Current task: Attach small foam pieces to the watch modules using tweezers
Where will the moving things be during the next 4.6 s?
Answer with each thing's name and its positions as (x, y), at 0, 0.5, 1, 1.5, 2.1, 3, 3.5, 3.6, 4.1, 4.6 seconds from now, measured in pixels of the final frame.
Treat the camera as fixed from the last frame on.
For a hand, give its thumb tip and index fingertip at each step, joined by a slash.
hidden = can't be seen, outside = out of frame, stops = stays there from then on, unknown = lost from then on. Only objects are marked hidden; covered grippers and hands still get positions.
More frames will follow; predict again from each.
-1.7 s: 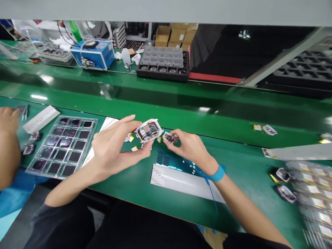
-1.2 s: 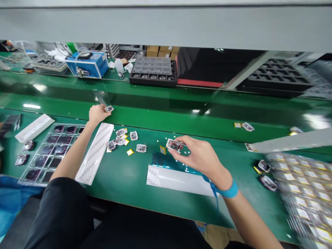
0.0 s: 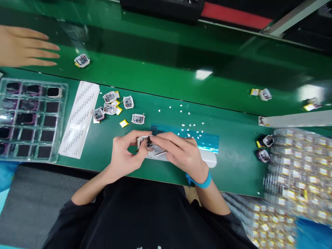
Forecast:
white watch module with yellow battery: (145, 142) (144, 147) (143, 145) (147, 147) (149, 148) (153, 154) (151, 152) (149, 153) (149, 156) (152, 155)
metal tweezers: (160, 154) (160, 158) (161, 152) (151, 161) (155, 165) (193, 161) (180, 155) (180, 155) (179, 156) (197, 154)
left hand: (146, 142)/(153, 137) (150, 144)/(150, 144) (148, 142)/(145, 140) (147, 141)/(146, 143) (150, 146)/(150, 148) (153, 153)/(158, 154) (151, 153)/(155, 152) (150, 153)/(153, 153) (149, 156)/(154, 156) (154, 154)/(158, 150)
right hand: (164, 140)/(150, 140) (156, 143)/(147, 138) (164, 137)/(149, 137) (159, 145)/(148, 136) (159, 154)/(147, 142) (202, 151)/(177, 157) (176, 150)/(168, 153) (175, 151)/(167, 154) (172, 153)/(166, 154) (193, 149)/(181, 149)

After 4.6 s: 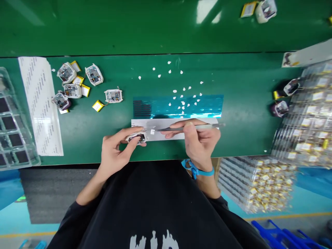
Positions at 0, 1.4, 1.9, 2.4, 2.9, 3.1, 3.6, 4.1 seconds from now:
white watch module with yellow battery: (137, 138) (140, 116) (138, 114) (132, 108) (130, 108) (130, 108) (134, 103) (61, 18)
metal tweezers: (188, 127) (174, 108) (197, 106) (169, 141) (162, 143) (161, 144) (175, 142) (196, 136)
left hand: (139, 137)/(142, 131) (138, 120)/(144, 116) (141, 121)/(150, 120) (138, 108)/(136, 115) (138, 109)/(135, 115) (141, 110)/(136, 115) (146, 99)/(134, 94) (104, 85)/(89, 71)
right hand: (182, 122)/(167, 125) (162, 108)/(153, 106) (180, 102)/(179, 89) (158, 135)/(146, 132) (151, 135)/(139, 137) (151, 136)/(144, 136) (161, 132)/(155, 122) (182, 126)/(172, 120)

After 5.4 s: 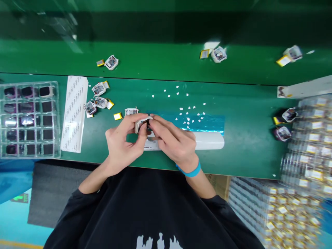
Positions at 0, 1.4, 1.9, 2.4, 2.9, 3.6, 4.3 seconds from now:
white watch module with yellow battery: (143, 125) (152, 130) (151, 133) (150, 133) (148, 131) (146, 136) (147, 148)
metal tweezers: (154, 139) (173, 136) (171, 144) (166, 141) (153, 143) (171, 124) (180, 147)
left hand: (145, 124)/(149, 118) (163, 130)/(155, 126) (160, 133)/(156, 128) (157, 131)/(154, 126) (151, 128)/(150, 127) (151, 133)/(150, 131) (147, 149)/(152, 147)
right hand: (159, 127)/(145, 123) (167, 128)/(153, 124) (169, 131)/(154, 128) (169, 128)/(157, 124) (159, 132)/(149, 124) (148, 125)/(149, 130) (176, 142)/(168, 149)

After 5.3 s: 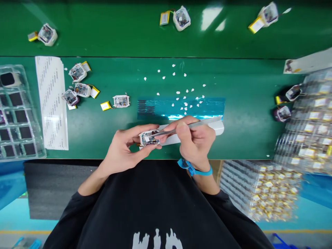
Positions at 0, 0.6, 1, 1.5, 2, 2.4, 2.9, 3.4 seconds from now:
white watch module with yellow battery: (149, 138) (151, 137) (151, 137) (145, 122) (148, 120) (123, 99) (130, 108) (131, 109)
metal tweezers: (184, 127) (186, 129) (188, 129) (177, 112) (175, 120) (183, 134) (160, 143) (159, 144)
left hand: (159, 147)/(160, 129) (159, 143)/(160, 124) (159, 142)/(162, 123) (142, 123)/(149, 121) (142, 119)/(150, 120) (126, 99)/(128, 104) (133, 106)/(129, 111) (136, 107)/(126, 115)
right hand: (176, 124)/(161, 130) (180, 123)/(164, 131) (179, 122)/(164, 131) (165, 111)/(157, 108) (166, 112)/(158, 105) (169, 125)/(162, 117) (148, 135)/(139, 136) (149, 136)/(139, 137)

